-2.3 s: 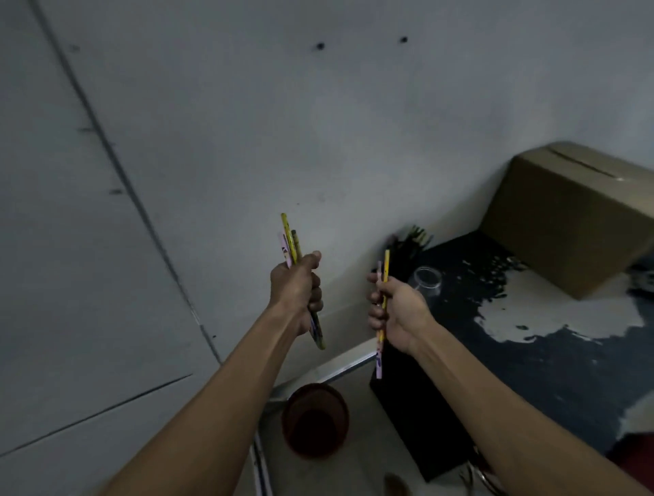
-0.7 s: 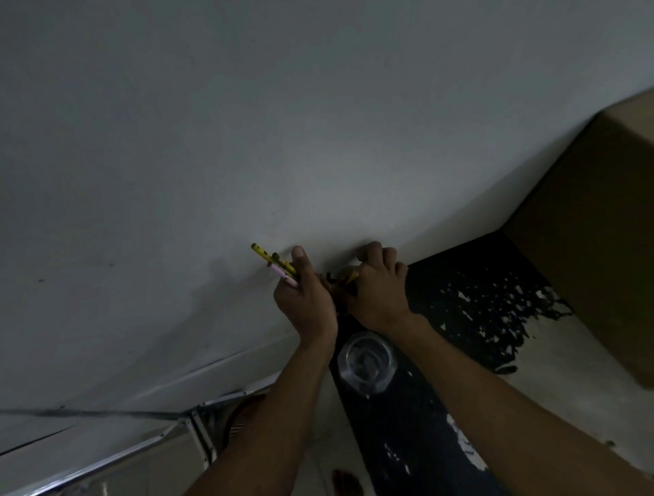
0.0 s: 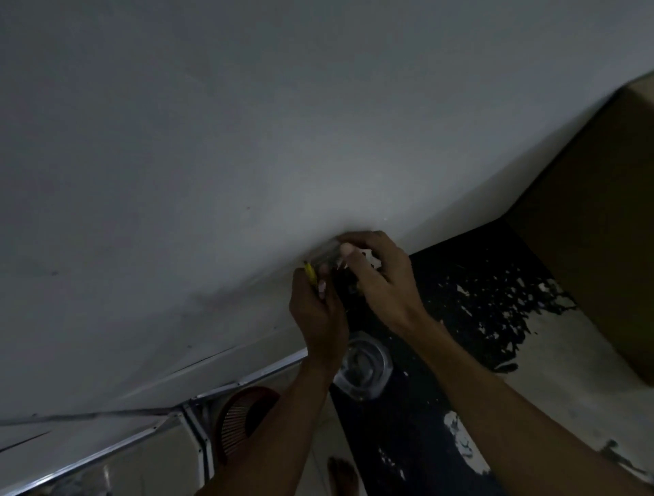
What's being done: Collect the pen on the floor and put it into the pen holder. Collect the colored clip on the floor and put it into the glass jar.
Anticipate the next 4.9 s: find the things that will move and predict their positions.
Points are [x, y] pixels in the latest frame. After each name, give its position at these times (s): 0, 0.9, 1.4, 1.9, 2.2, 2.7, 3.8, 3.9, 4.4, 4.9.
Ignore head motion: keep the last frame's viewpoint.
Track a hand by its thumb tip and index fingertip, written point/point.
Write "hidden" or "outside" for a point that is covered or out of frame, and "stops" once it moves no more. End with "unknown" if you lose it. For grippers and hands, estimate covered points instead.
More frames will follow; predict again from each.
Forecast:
bunch of yellow, pink and dark pencils: [316, 280] [322, 288] [325, 292] [325, 292] [325, 292] [325, 292] hidden hidden hidden hidden
pair of yellow and pink pencils: [347, 263] [335, 274] [339, 293] [339, 293] [339, 293] hidden hidden hidden hidden hidden
right hand: [344, 248]/[338, 240] [330, 277]/[323, 250] [333, 260]/[338, 241] [346, 254]/[345, 271] [340, 242]/[359, 244] [325, 266]/[362, 251] outside outside unknown

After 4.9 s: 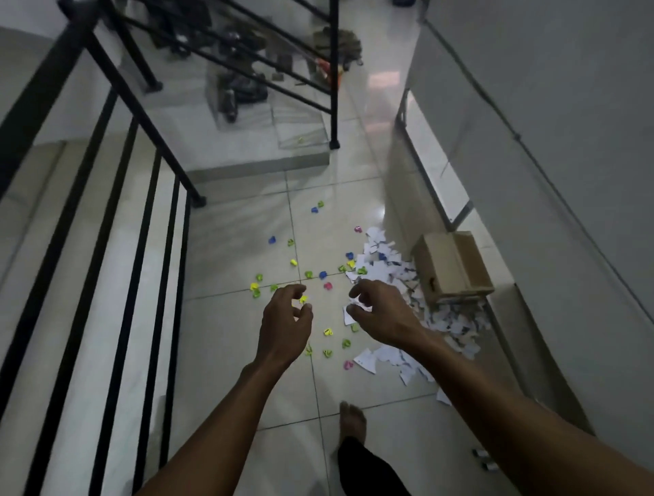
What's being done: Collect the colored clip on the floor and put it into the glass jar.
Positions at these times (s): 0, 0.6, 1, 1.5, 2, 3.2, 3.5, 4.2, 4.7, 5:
green clip: [308, 351] [308, 351] [308, 351] [285, 350] hidden hidden [322, 339] hidden hidden hidden
green clip: [328, 354] [328, 354] [328, 354] [313, 354] hidden hidden hidden hidden hidden hidden
green clip: [346, 344] [346, 344] [346, 344] hidden hidden [327, 351] [342, 344] [363, 361] hidden hidden
yellow clip: [328, 332] [328, 332] [328, 332] [328, 332] hidden [320, 334] [326, 332] [343, 337] [337, 338] [334, 338]
green clip: [356, 328] [356, 328] [356, 328] [356, 328] [356, 328] [356, 328] [356, 328] [346, 340] [347, 339] [338, 333]
pink clip: [348, 365] [348, 365] [348, 365] [348, 365] [348, 365] [348, 365] [348, 365] [348, 365] [345, 364] [354, 347]
left hand: [307, 303]/[304, 286] [279, 310]/[277, 301] [284, 345]/[285, 341] [291, 367]/[294, 355] [295, 348]/[290, 351] [324, 327]/[321, 329] [332, 327]/[326, 332] [350, 346]/[344, 336] [348, 343]/[344, 338] [340, 329]/[338, 334]
right hand: [347, 303]/[350, 293] [306, 312]/[309, 309] [310, 345]/[309, 339] [307, 353]/[300, 345] [314, 343]/[317, 342] [326, 353]/[325, 346] [334, 349]/[341, 349] [347, 363]/[354, 364] [342, 363]/[344, 358] [348, 348]/[352, 347]

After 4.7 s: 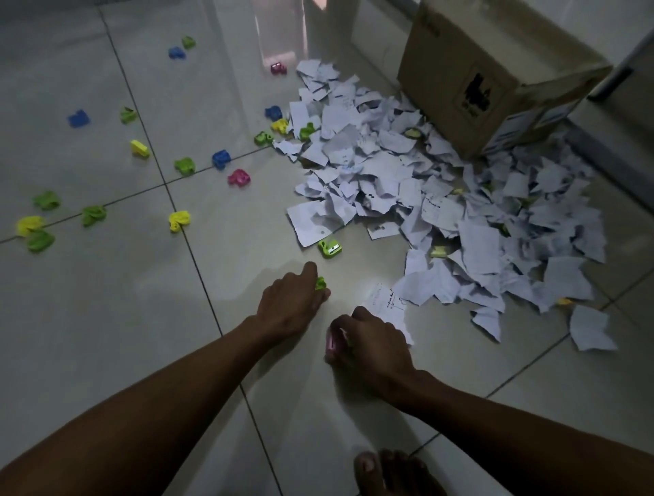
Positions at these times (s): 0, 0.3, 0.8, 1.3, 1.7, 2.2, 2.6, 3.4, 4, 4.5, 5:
green clip: hidden hidden [256, 289] [241, 289] hidden hidden hidden hidden [149, 96] hidden hidden
green clip: hidden hidden hidden hidden [299, 240] [283, 203] hidden hidden [267, 77] hidden hidden
yellow clip: [296, 283] [288, 287] [262, 272] [247, 275] hidden hidden hidden hidden [161, 86] hidden hidden
green clip: [320, 283] [295, 274] [268, 265] [253, 268] hidden hidden hidden hidden [188, 110] hidden hidden
pink clip: [334, 344] [347, 289] [320, 269] [293, 249] [272, 234] [264, 197] hidden hidden hidden hidden hidden
green clip: [329, 246] [329, 246] [329, 245] [317, 233] [277, 220] [266, 181] hidden hidden [261, 74] hidden hidden
yellow clip: [179, 220] [179, 220] [179, 220] [179, 220] [179, 220] [182, 220] [190, 202] [177, 183] [172, 49] hidden hidden
pink clip: [239, 178] [239, 178] [239, 178] [239, 178] [239, 178] [239, 178] [239, 178] [233, 178] [242, 26] hidden hidden
left hand: [329, 285]/[314, 276] [297, 254]/[295, 271] [272, 253]/[276, 256] [261, 250]/[253, 262] [198, 222]/[186, 236] [190, 218]/[170, 221] [191, 193]/[189, 210] [177, 174]/[182, 191] [168, 14]/[170, 49] unknown
right hand: [327, 342]/[328, 327] [334, 292]/[343, 288] [313, 250]/[337, 232] [310, 234]/[317, 246] [276, 212]/[262, 225] [250, 183]/[264, 189] [234, 179]/[245, 183] [221, 177]/[240, 174] [243, 4]/[245, 30] unknown

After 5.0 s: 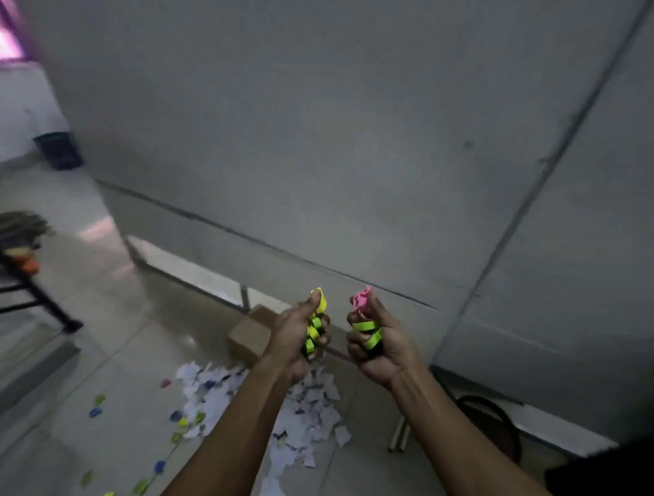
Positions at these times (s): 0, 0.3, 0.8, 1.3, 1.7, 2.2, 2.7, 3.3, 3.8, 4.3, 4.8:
green clip: [309, 347] [500, 372] outside hidden hidden hidden hidden hidden hidden hidden hidden
green clip: [373, 340] [597, 391] outside outside outside outside outside outside hidden hidden hidden
yellow clip: [312, 332] [506, 360] outside hidden hidden hidden hidden hidden hidden hidden hidden
green clip: [317, 322] [512, 349] outside hidden hidden hidden hidden hidden hidden hidden hidden
green clip: [364, 326] [586, 372] outside outside outside outside outside outside outside outside outside
yellow clip: [320, 301] [529, 327] outside outside outside hidden hidden hidden hidden hidden hidden
pink clip: [362, 300] [582, 343] outside outside outside outside outside outside outside outside outside
left hand: [322, 291]/[320, 312] [528, 321]/[518, 337] outside outside outside outside outside outside outside outside outside
right hand: [367, 291]/[358, 303] [597, 332]/[574, 344] outside outside outside outside outside outside outside outside outside

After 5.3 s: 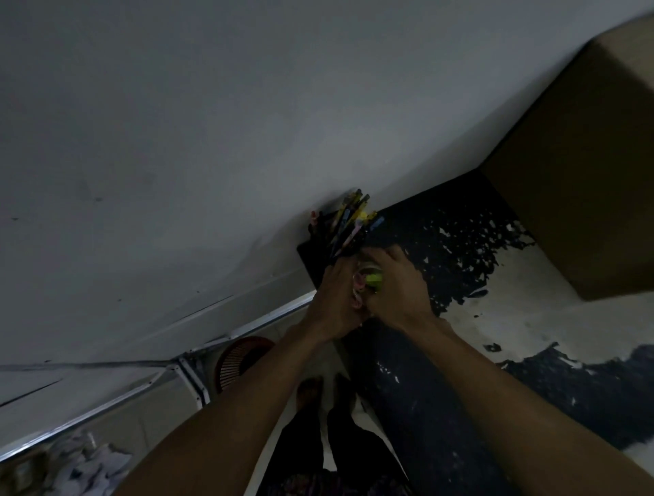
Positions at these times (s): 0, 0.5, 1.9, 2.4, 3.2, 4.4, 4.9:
left hand: [381, 304]/[370, 266] [380, 308]/[366, 262] [296, 348]/[284, 320] outside unknown
right hand: [359, 292]/[362, 250] [362, 273]/[365, 253] [338, 337]/[341, 312] outside unknown

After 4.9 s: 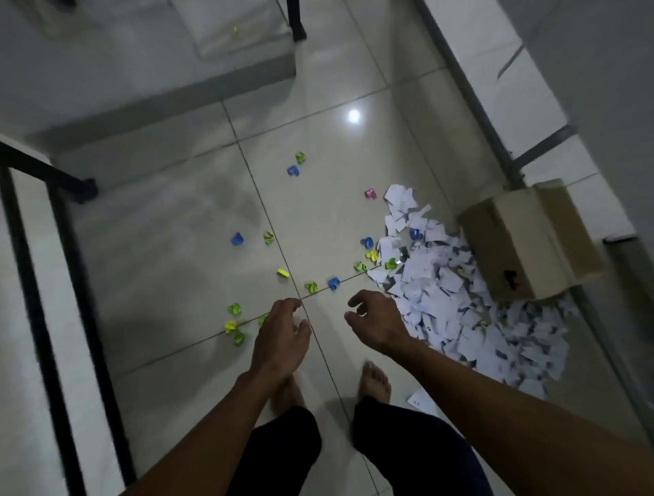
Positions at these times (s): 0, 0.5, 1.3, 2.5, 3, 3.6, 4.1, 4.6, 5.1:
green clip: [312, 287] [316, 289] hidden hidden hidden hidden hidden hidden [333, 251]
blue clip: [333, 283] [335, 284] hidden hidden hidden hidden [424, 279] hidden hidden
green clip: [360, 267] [360, 267] hidden [360, 269] [353, 248] hidden hidden hidden [340, 248]
green clip: [390, 264] [390, 264] [390, 264] [390, 264] [389, 265] [416, 260] [416, 274] hidden hidden
yellow clip: [372, 255] [372, 255] [372, 255] [372, 255] [372, 255] [370, 257] [359, 254] [348, 250] [342, 241]
left hand: [307, 318]/[302, 300] [319, 290]/[317, 276] [336, 260]/[331, 263] [363, 274]/[359, 265] [353, 251]/[360, 245] [381, 262]/[362, 253] [371, 256]/[363, 257] [356, 239]/[351, 251] [350, 239]/[346, 248]
right hand: [346, 312]/[349, 304] [335, 289]/[334, 272] [356, 267]/[361, 271] [388, 275]/[402, 265] [382, 268]/[392, 262] [417, 259]/[415, 256] [414, 270]/[411, 265] [373, 252]/[379, 250] [363, 238]/[370, 234]

